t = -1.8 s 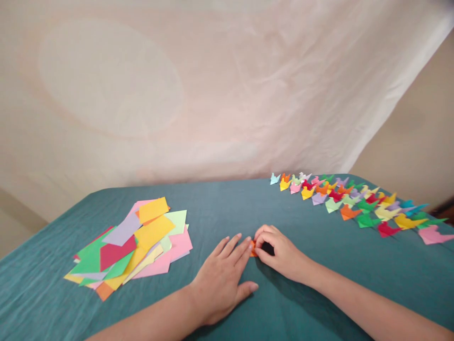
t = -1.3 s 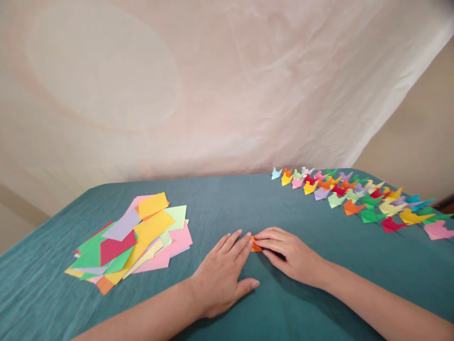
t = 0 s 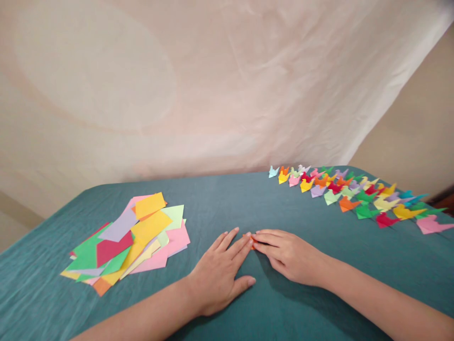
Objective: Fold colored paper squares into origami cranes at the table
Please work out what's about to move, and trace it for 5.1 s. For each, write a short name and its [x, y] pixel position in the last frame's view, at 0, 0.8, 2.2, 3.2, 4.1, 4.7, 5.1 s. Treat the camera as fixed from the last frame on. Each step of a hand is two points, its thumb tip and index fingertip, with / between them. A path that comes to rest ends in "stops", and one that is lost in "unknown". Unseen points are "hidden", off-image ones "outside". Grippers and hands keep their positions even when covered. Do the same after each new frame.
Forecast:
right hand: [271, 255]/[252, 247] [281, 258]/[255, 250] [281, 256]/[255, 250] [277, 254]/[254, 251] [276, 254]/[252, 249] [271, 258]/[253, 248] [270, 258]/[253, 248]

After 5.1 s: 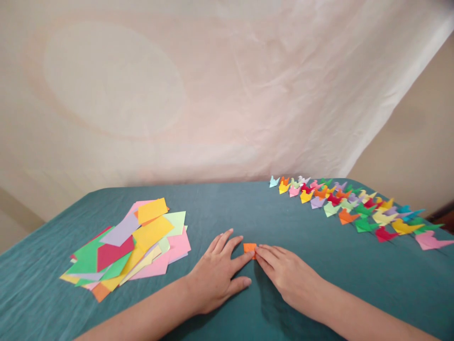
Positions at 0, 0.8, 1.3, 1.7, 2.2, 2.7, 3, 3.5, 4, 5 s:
left hand: [250, 281]/[255, 252] [246, 275]/[248, 248] [253, 280]/[254, 250] [255, 279]/[255, 250] [251, 274]/[257, 253] [254, 277]/[258, 250] [253, 277]/[257, 248] [253, 279]/[256, 248] [252, 275]/[257, 248] [252, 256]/[251, 246]
right hand: [271, 268]/[254, 258] [271, 266]/[255, 259] [269, 267]/[253, 257] [268, 274]/[254, 260] [269, 274]/[255, 265] [270, 278]/[254, 262] [279, 281]/[257, 266] [275, 274]/[265, 277] [278, 281]/[265, 277] [265, 259]/[259, 252]

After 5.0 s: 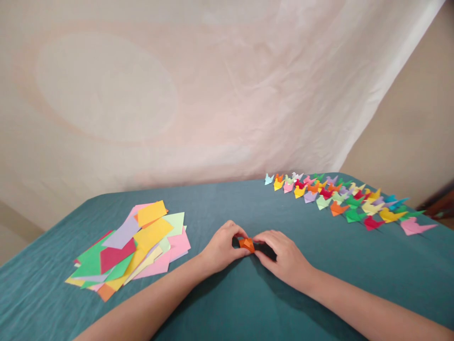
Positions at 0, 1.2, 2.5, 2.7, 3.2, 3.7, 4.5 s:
left hand: [248, 251]/[247, 241] [254, 250]/[255, 250] [254, 257]/[254, 257] [254, 257]/[254, 257] [253, 252]/[253, 255] [252, 250]/[252, 253] [251, 247]/[252, 250]
right hand: [260, 252]/[254, 246] [262, 248]/[261, 252] stops

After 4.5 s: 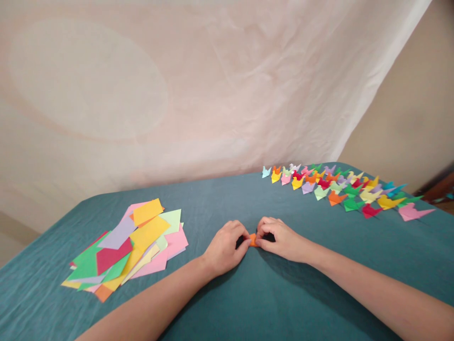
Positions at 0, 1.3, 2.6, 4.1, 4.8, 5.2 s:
left hand: [249, 241]/[250, 244] [258, 273]/[259, 246] [254, 244]/[255, 247] stops
right hand: [258, 241]/[260, 245] [267, 253]/[252, 247] [275, 246]/[256, 248] [262, 242]/[260, 242] [261, 240]/[259, 242] [276, 248]/[257, 246]

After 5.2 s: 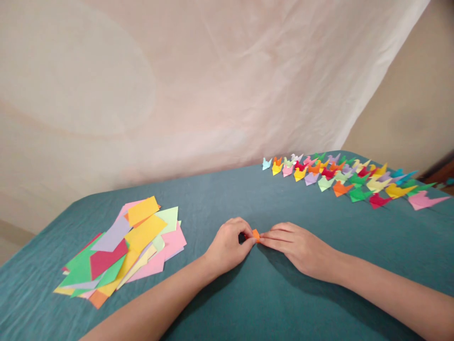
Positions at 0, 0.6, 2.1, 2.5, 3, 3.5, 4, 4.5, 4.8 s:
left hand: [253, 239]/[253, 244] [252, 240]/[259, 238] [248, 254]/[260, 241] [248, 255]/[260, 243] [248, 255]/[260, 243] [248, 253]/[259, 241] [249, 253]/[257, 241] [245, 256]/[252, 244] [246, 258]/[250, 244]

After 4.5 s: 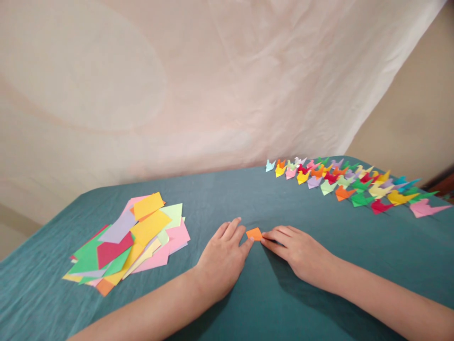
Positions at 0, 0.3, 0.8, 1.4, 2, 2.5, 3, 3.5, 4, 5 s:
small folded orange origami paper: [255, 235] [255, 235] [254, 235] [256, 236] [258, 237] [257, 236] [258, 240] [263, 241] stops
left hand: [247, 253]/[254, 242] [248, 255]/[253, 242] [249, 253]/[254, 241] [255, 252]/[255, 239] [253, 249]/[254, 245] [253, 242]/[253, 243] [252, 240]/[256, 236] [258, 251]/[265, 244] [257, 250]/[265, 243] [255, 246]/[261, 249]
right hand: [276, 251]/[260, 244] [276, 251]/[261, 244] [270, 250]/[258, 243] [273, 248]/[261, 243] [281, 239]/[265, 242] [267, 233]/[249, 229] [263, 235]/[254, 231] [270, 236]/[268, 236] [274, 246]/[267, 249] [267, 242]/[266, 248]

